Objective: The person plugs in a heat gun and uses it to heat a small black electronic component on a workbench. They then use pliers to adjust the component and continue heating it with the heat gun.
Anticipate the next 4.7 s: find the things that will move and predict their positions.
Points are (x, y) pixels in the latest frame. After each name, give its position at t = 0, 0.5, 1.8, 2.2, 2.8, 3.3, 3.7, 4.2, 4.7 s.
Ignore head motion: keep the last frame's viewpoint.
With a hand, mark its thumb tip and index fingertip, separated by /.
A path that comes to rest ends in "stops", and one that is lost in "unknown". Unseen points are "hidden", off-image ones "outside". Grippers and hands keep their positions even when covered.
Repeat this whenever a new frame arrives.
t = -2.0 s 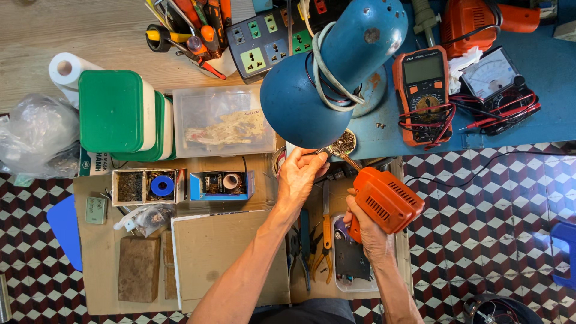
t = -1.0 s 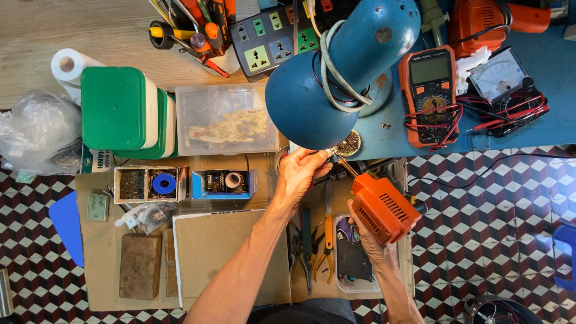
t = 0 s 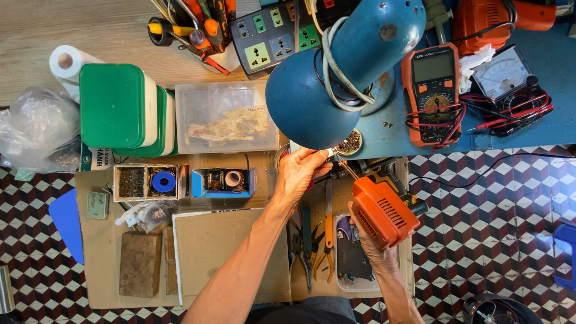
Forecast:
orange soldering gun: (383, 212) (385, 211) (392, 212) (395, 206) (391, 198) (391, 198) (402, 198) (397, 209) (393, 210)
left hand: (323, 151)/(327, 148) (324, 152)/(328, 148) (323, 152)/(328, 150) (322, 152)/(326, 151) (311, 147)/(320, 145) (312, 147)/(323, 150) (320, 149)/(324, 150) (332, 164)/(321, 140) (332, 164)/(321, 140)
right hand: (350, 214)/(355, 208) (351, 211)/(355, 206) (355, 213)/(359, 210) (357, 204)/(359, 202) (356, 196)/(363, 190) (358, 196)/(363, 192) (362, 195)/(369, 185) (359, 207)/(363, 207) (356, 210)/(362, 208)

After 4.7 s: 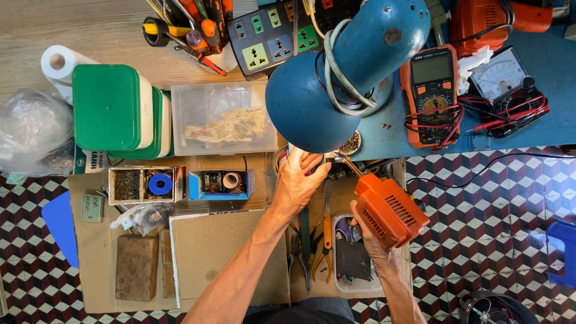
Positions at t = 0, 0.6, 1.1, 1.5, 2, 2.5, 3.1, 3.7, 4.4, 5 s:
small black electronic component: (329, 157) (329, 157) (329, 157) (329, 157) (325, 163) (328, 168) stops
left hand: (329, 165)/(318, 140) (330, 166)/(321, 141) (329, 166)/(321, 140) (330, 166)/(320, 139) (329, 171)/(325, 149) (336, 176)/(327, 153) stops
right hand: (354, 211)/(359, 209) (353, 211)/(357, 210) (353, 211)/(358, 208) (352, 212)/(356, 210) (360, 194)/(363, 192) (360, 197)/(365, 196) (355, 219)/(359, 213) (356, 219)/(364, 212) (356, 222)/(363, 214) (357, 226)/(365, 214)

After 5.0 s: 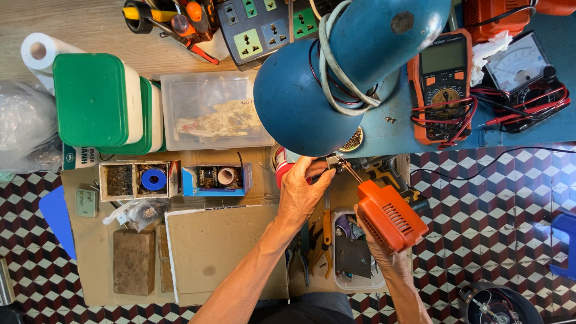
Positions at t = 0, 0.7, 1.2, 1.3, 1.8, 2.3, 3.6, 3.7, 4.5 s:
orange soldering gun: (391, 216) (394, 216) (393, 216) (393, 216) (409, 219) (402, 197) (393, 200) stops
left hand: (334, 173)/(326, 150) (334, 173)/(328, 152) (333, 172)/(328, 151) (333, 172)/(328, 151) (334, 172)/(328, 150) (330, 170)/(322, 154) (330, 154)/(324, 142) stops
right hand: (358, 223)/(367, 211) (360, 222)/(364, 217) (361, 225)/(365, 214) (361, 226)/(365, 214) (371, 214)/(374, 215) (366, 194)/(367, 199) (356, 202)/(360, 200) (356, 203)/(361, 200) (359, 198)/(362, 198)

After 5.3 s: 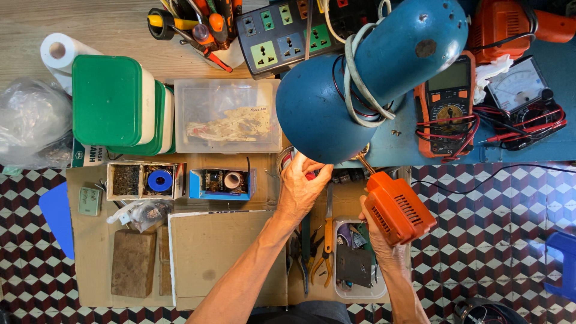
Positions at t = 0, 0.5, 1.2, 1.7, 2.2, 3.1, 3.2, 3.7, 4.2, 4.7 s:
orange soldering gun: (398, 208) (396, 206) (392, 214) (390, 214) (388, 216) (390, 216) (389, 217) (391, 216) (397, 208) (405, 211)
left hand: (331, 167)/(324, 154) (332, 164)/(322, 143) (332, 162)/(323, 147) (331, 162)/(324, 145) (331, 163)/(325, 149) (332, 163)/(326, 149) (332, 163)/(326, 149) (332, 164)/(326, 150) (331, 163)/(324, 147) (326, 153)/(328, 147)
right hand: (362, 201)/(368, 192) (360, 200)/(368, 189) (357, 214)/(362, 209) (357, 216)/(364, 211) (357, 215)/(363, 209) (367, 231)/(374, 221) (367, 231)/(373, 221) (368, 226)/(372, 219) (364, 205)/(369, 198) (367, 206)/(370, 206)

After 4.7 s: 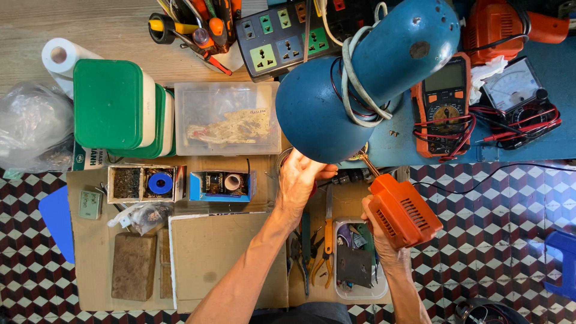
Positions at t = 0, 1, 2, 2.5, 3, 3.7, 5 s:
left hand: (324, 154)/(327, 148) (318, 152)/(327, 165) (317, 154)/(326, 165) (315, 152)/(323, 166) (313, 149)/(329, 153) (319, 151)/(331, 149) (324, 150)/(331, 154)
right hand: (366, 206)/(369, 206) (359, 215)/(364, 214) (361, 226)/(365, 222) (360, 217)/(365, 214) (364, 206)/(368, 200) (368, 206)/(374, 198) (369, 213)/(370, 212)

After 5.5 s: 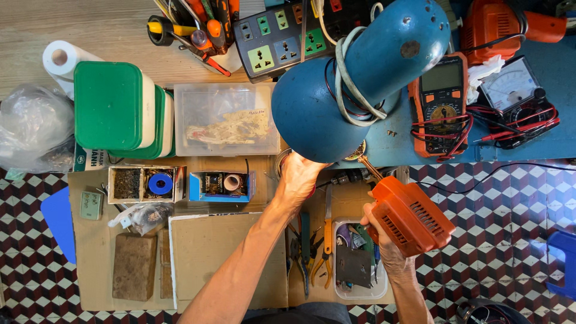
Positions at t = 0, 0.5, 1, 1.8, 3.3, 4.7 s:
orange soldering gun: (411, 216) (406, 219) (399, 217) (392, 214) stops
left hand: (331, 153)/(331, 147) (337, 158)/(334, 143) (334, 161)/(331, 144) (335, 164)/(328, 153) (325, 156)/(328, 156) (325, 158)/(329, 158)
right hand: (368, 212)/(368, 218) (363, 220)/(362, 214) (361, 219)/(364, 213) (360, 209)/(364, 209) (358, 213)/(362, 213) (356, 215)/(360, 214)

